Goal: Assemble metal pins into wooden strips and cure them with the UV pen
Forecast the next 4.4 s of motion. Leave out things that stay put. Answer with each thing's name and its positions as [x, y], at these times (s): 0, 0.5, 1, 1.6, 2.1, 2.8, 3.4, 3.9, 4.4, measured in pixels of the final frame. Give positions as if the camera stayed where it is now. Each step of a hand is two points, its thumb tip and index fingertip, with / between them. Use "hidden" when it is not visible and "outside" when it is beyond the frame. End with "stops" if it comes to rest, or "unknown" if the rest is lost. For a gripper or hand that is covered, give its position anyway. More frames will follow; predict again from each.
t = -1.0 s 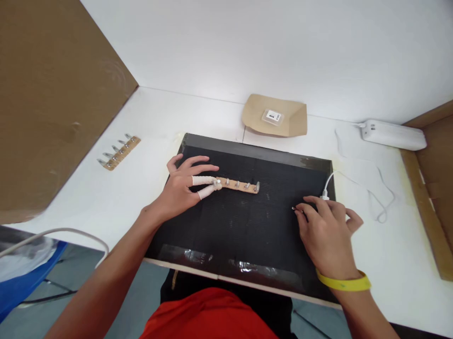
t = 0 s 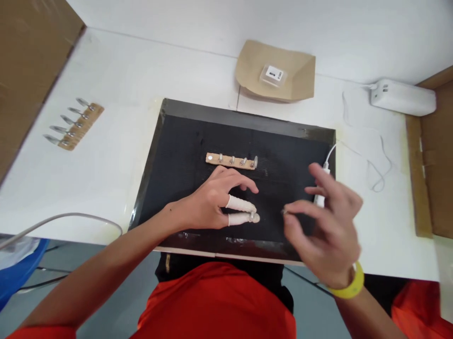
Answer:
small silver metal rod: [283, 212] [275, 211] [256, 234] [266, 215] [254, 235] [272, 213] [263, 229] [275, 210] [276, 214]
left hand: [254, 215]/[256, 214] [254, 215]/[256, 216] [252, 213]/[255, 215] [254, 216]/[255, 216] [253, 216]/[254, 217] [253, 217]/[254, 216] [253, 216]/[255, 216] [254, 211]/[253, 208] [246, 206]/[252, 208]
right hand: [280, 213]/[278, 216] [271, 216]/[269, 218] [259, 227]/[260, 229] [264, 219]/[268, 221] [266, 222]/[266, 224] [270, 217]/[273, 218] [268, 225]/[269, 228] [277, 210]/[278, 209] [251, 221]/[262, 213]

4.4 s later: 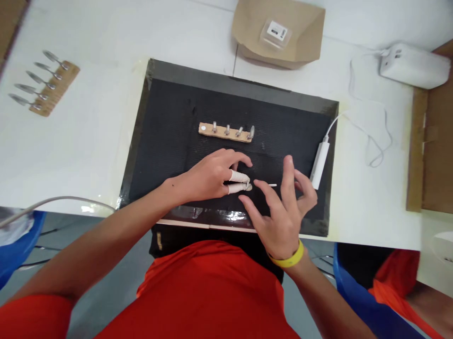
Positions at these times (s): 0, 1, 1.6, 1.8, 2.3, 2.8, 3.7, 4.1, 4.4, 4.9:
metal pin stand with flat head: [247, 185] [248, 183] [248, 183] [247, 183] [238, 187] [236, 181] [238, 181] [236, 184] [226, 187] [223, 189]
left hand: [240, 179]/[247, 182] [242, 179]/[246, 180] [244, 180]/[249, 181] [245, 181]/[248, 181] [238, 190]/[244, 181] [231, 184]/[233, 184] [205, 177]/[213, 172] [207, 178]/[213, 174] stops
right hand: [244, 193]/[256, 184] [248, 186]/[249, 178] [250, 186]/[251, 177] [252, 186]/[253, 177] [264, 192]/[266, 182] [252, 198]/[254, 187] [236, 181]/[243, 176] [234, 183]/[241, 174] [226, 185]/[233, 174] [228, 190]/[228, 179]

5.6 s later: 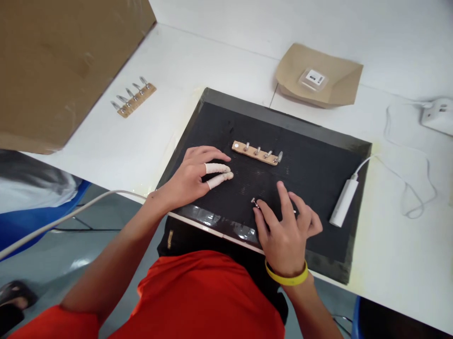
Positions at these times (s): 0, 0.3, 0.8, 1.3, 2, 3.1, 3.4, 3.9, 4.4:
metal pin stand with flat head: [255, 202] [252, 197] [244, 190] [257, 193] [311, 209] [312, 215] [301, 209] [313, 208] [312, 208]
left hand: [229, 175]/[230, 173] [226, 172]/[227, 171] [217, 170]/[221, 173] [235, 185]/[228, 185] [284, 201]/[275, 200] [300, 223]/[300, 194] [291, 234]/[295, 193] [295, 217]/[299, 179] [303, 223]/[307, 190]
right hand: [257, 207]/[258, 204] [258, 198]/[257, 193] [249, 190]/[249, 186] [263, 195]/[263, 191] [317, 212]/[317, 206] [319, 217]/[316, 212] [305, 214]/[306, 211] [314, 216]/[319, 216] [315, 214]/[321, 209]

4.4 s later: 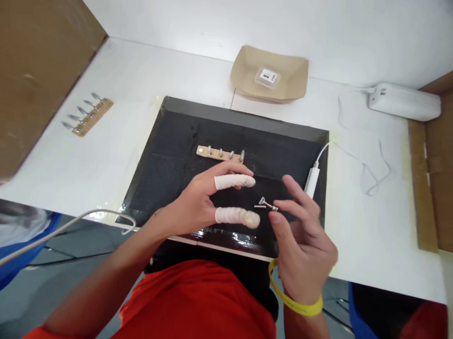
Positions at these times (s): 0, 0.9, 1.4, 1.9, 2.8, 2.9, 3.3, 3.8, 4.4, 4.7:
metal pin stand with flat head: [268, 204] [251, 206] [245, 207] [197, 172] [200, 150] stops
left hand: [256, 221]/[258, 187] [244, 219]/[248, 198] [242, 216]/[246, 205] [200, 178]/[203, 172] [205, 157]/[203, 132] [202, 165]/[200, 133] [222, 236]/[231, 207] [231, 220]/[230, 216] [215, 210]/[216, 208] [210, 200]/[213, 195]
right hand: [271, 209]/[273, 204] [253, 210]/[252, 203] [248, 212]/[247, 202] [256, 209]/[260, 196] [255, 207]/[256, 199] [256, 209]/[257, 200] [253, 216]/[254, 208] [255, 225]/[253, 219] [255, 224]/[251, 219] [252, 223]/[249, 219]

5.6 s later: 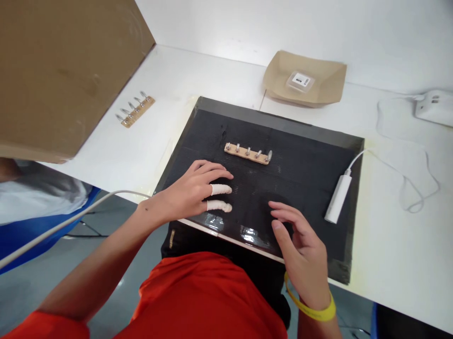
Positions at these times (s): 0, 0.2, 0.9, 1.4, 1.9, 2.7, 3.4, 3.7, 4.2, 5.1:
translucent grey false nail tip: hidden hidden hidden hidden hidden [245, 208] [228, 145] [228, 145] hidden hidden
left hand: [229, 204]/[230, 193] [230, 194]/[238, 190] [246, 189]/[255, 183] [243, 215]/[258, 187] [246, 216]/[259, 200] [243, 216]/[254, 209] [227, 147]/[233, 146] [226, 146]/[232, 144] [229, 149]/[234, 141] [222, 182]/[217, 182]
right hand: [275, 220]/[271, 216] [268, 218]/[265, 213] [247, 189]/[242, 187] [251, 197]/[244, 198] [246, 204]/[238, 206] [249, 203]/[238, 202] [255, 205]/[251, 198] [252, 203]/[247, 196] [242, 205]/[238, 197] [242, 205]/[238, 198]

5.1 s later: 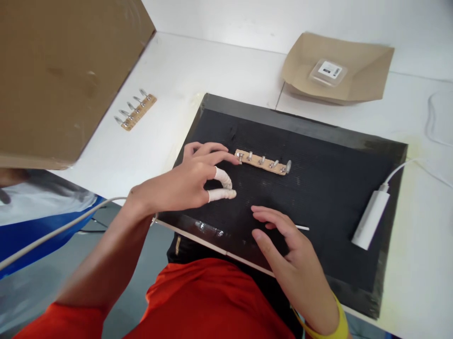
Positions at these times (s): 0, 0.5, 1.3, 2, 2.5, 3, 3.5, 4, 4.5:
left hand: [232, 197]/[226, 196] [232, 204]/[224, 204] [220, 197]/[236, 206] [250, 200]/[252, 205] [224, 189]/[264, 207] [201, 196]/[278, 217] [233, 262]/[271, 219] [123, 163]/[203, 136] [210, 66]/[197, 57]
right hand: [256, 226]/[251, 216] [258, 226]/[252, 215] [272, 224]/[267, 212] [260, 223]/[264, 209] [271, 238]/[276, 223] [281, 236]/[280, 223] [287, 243]/[287, 230] [320, 232]/[324, 221] [254, 174]/[253, 155]

